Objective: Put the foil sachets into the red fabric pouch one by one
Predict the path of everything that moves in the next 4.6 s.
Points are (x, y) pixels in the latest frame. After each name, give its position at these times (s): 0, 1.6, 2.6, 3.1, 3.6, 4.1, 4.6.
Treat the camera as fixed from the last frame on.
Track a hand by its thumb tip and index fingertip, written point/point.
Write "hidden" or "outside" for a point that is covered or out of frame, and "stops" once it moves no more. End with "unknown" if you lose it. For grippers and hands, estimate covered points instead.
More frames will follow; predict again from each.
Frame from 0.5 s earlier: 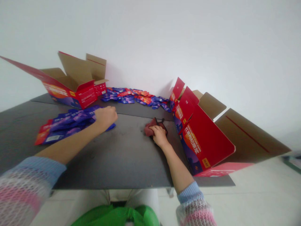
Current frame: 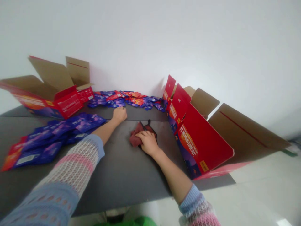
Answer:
red-brown fabric cloth with black trim: (138, 134) (138, 133) (138, 137) (124, 145) (139, 134) (128, 144) (147, 130)
blue foil sachet: hidden hidden (123, 147) hidden hidden hidden (132, 144)
right hand: (141, 142)/(135, 136) (141, 141)/(135, 135) (142, 139)/(137, 132) (130, 151)/(121, 145) (140, 137)/(134, 136) (132, 148)/(121, 149) (150, 134)/(142, 132)

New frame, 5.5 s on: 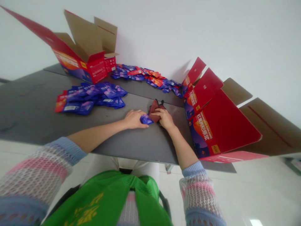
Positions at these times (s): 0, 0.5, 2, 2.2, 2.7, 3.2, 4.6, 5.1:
red-brown fabric cloth with black trim: (155, 111) (149, 116) (160, 109) (160, 109) (161, 108) (163, 107) (138, 115) (146, 108)
blue foil sachet: (146, 119) (144, 121) (148, 118) (148, 117) (150, 119) (140, 109) (139, 106) (136, 113)
left hand: (148, 127)/(147, 116) (148, 125)/(146, 116) (149, 123)/(148, 117) (146, 121)/(144, 117) (145, 120)/(142, 119) (139, 111)/(139, 112) (142, 128)/(141, 129) (146, 127)/(144, 122)
right hand: (160, 118)/(151, 114) (152, 119)/(147, 113) (162, 113)/(157, 110) (162, 112)/(158, 110) (162, 115)/(158, 110) (164, 111)/(162, 105) (145, 122)/(137, 114) (152, 113)/(143, 106)

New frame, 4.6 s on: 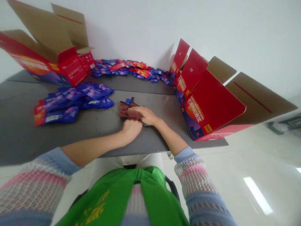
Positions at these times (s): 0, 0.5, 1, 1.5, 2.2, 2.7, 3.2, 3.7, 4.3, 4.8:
red-brown fabric cloth with black trim: (129, 111) (136, 102) (130, 104) (124, 110) (135, 103) (139, 101) (156, 93) (148, 96) (158, 97) (158, 97)
blue foil sachet: (128, 102) (127, 110) (127, 113) (128, 101) (133, 109) (139, 105) (144, 101) (143, 103) (142, 99) hidden
left hand: (136, 123)/(136, 124) (140, 121)/(137, 117) (137, 121)/(137, 120) (137, 121)/(138, 122) (136, 119)/(138, 119) (135, 119)/(137, 119) (133, 99)/(132, 94) (142, 104)/(141, 98) (140, 101)/(136, 101) (102, 83)/(101, 79)
right hand: (138, 116)/(128, 111) (143, 106)/(133, 101) (136, 108)/(127, 106) (133, 113)/(125, 112) (139, 105)/(133, 101) (145, 107)/(136, 101) (159, 98)/(159, 88) (151, 103)/(147, 96) (160, 101)/(159, 96) (159, 101)/(159, 97)

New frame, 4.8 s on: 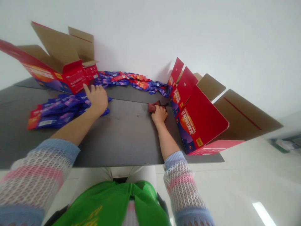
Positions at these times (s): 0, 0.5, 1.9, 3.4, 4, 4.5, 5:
red-brown fabric cloth with black trim: (154, 107) (154, 108) (147, 108) (131, 113) (142, 111) (134, 113) (145, 109)
left hand: (100, 92)/(100, 88) (117, 104)/(114, 100) (147, 90)/(148, 89) (127, 116)/(130, 114) (131, 120)/(134, 118) (129, 118)/(132, 116) (130, 120)/(134, 116)
right hand: (155, 112)/(155, 107) (155, 112)/(155, 107) (146, 114)/(146, 107) (129, 123)/(128, 111) (144, 108)/(144, 106) (131, 119)/(131, 112) (143, 111)/(145, 107)

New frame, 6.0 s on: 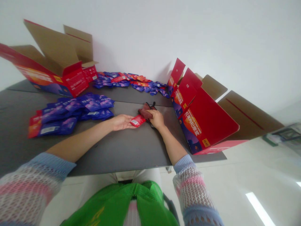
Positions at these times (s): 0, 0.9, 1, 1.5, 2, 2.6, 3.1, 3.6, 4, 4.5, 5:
red-brown fabric cloth with black trim: (147, 112) (152, 113) (151, 112) (144, 115) (148, 111) (148, 111) (134, 118) (145, 112) (147, 110) (144, 110) (138, 116)
red-orange foil sachet: (138, 121) (139, 120) (139, 121) (136, 123) (139, 121) (140, 121) (137, 126) (138, 122) (137, 120) (133, 121) (130, 125)
left hand: (134, 122)/(138, 120) (134, 122)/(138, 119) (134, 122)/(138, 119) (134, 122)/(138, 120) (134, 122)/(138, 120) (134, 122)/(138, 120) (134, 125)/(138, 121) (136, 125)/(138, 121) (137, 125)/(135, 120) (132, 130)/(137, 127) (135, 137)/(140, 132)
right hand: (148, 117)/(145, 111) (155, 116)/(150, 111) (155, 116)/(148, 110) (145, 118)/(138, 116) (152, 115)/(145, 109) (153, 116)/(146, 110) (140, 123)/(134, 115) (149, 117)/(144, 111) (149, 116)/(146, 109) (146, 114)/(144, 107) (143, 123)/(135, 116)

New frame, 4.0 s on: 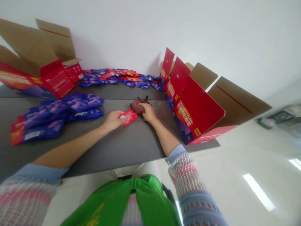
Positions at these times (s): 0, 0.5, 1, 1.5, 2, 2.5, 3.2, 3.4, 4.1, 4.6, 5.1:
red-brown fabric cloth with black trim: (138, 106) (135, 106) (130, 113) (128, 113) (125, 115) (123, 117) (124, 114) (122, 118) (123, 117) (134, 111) (123, 117)
red-orange foil sachet: (128, 117) (125, 119) (121, 123) (120, 123) (117, 124) (117, 126) (119, 124) (116, 126) (118, 126) (122, 121) (116, 125)
left hand: (129, 122)/(126, 117) (124, 128)/(130, 124) (128, 135)/(133, 129) (127, 135)/(129, 129) (128, 134)/(129, 130) (129, 135)/(130, 130) (130, 134)/(130, 130) (129, 135)/(130, 132) (130, 135)/(130, 132) (130, 134)/(130, 128) (130, 135)/(131, 131)
right hand: (142, 112)/(138, 106) (137, 110)/(134, 103) (135, 120)/(126, 114) (130, 114)/(127, 108) (133, 120)/(122, 119) (131, 121)/(121, 119) (132, 119)/(121, 117) (128, 124)/(118, 125) (132, 123)/(119, 123) (138, 119)/(128, 114) (130, 124)/(118, 122)

